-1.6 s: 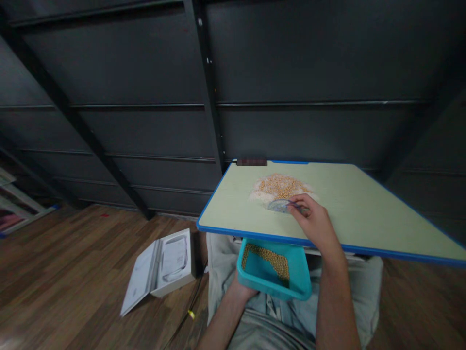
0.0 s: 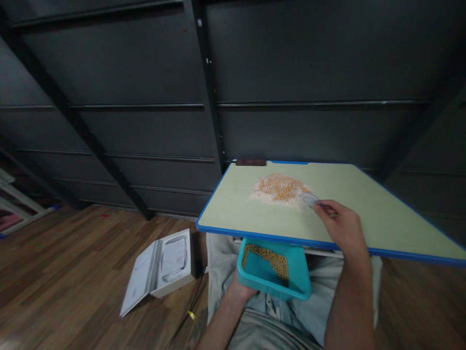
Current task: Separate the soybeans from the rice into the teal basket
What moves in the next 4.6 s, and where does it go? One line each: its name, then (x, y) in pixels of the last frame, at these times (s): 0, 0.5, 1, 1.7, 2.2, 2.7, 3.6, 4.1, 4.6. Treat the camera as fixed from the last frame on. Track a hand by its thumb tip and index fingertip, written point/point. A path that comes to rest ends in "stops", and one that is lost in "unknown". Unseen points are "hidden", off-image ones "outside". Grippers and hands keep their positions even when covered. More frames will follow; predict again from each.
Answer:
clear plastic protractor: (309, 201) (304, 200) (284, 203) (302, 198) (298, 199) (295, 200) (292, 202) stops
right hand: (315, 205)/(314, 205) (311, 205)/(309, 205) (292, 208)/(288, 206) (310, 202)/(308, 201) (305, 203)/(301, 203) (302, 204)/(298, 202) (299, 207)/(295, 205) stops

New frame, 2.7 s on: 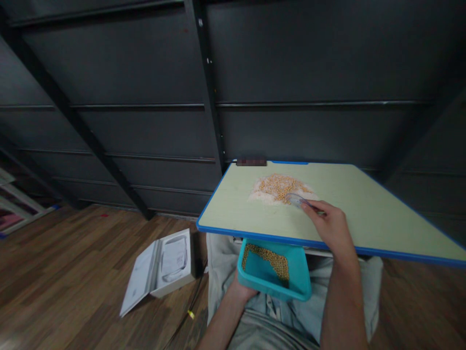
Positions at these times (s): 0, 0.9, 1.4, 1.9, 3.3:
clear plastic protractor: (296, 200) (293, 203) (290, 203) (291, 203) (284, 206)
right hand: (303, 205)/(299, 203) (300, 207)/(296, 205) (300, 207)/(295, 205) (300, 206)/(296, 205) (295, 211)/(290, 210)

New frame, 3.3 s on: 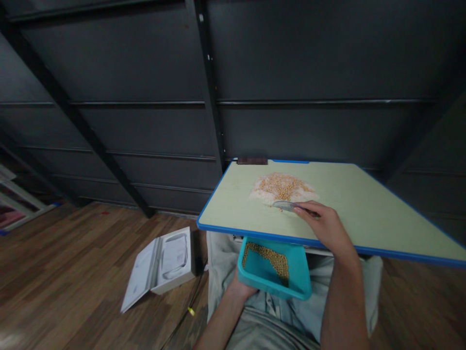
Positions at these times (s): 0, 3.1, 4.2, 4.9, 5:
clear plastic protractor: (284, 205) (270, 219) (290, 196) stops
right hand: (295, 209)/(291, 209) (281, 222)/(277, 224) (299, 201)/(292, 197) (296, 202)/(291, 200) (296, 202)/(290, 200)

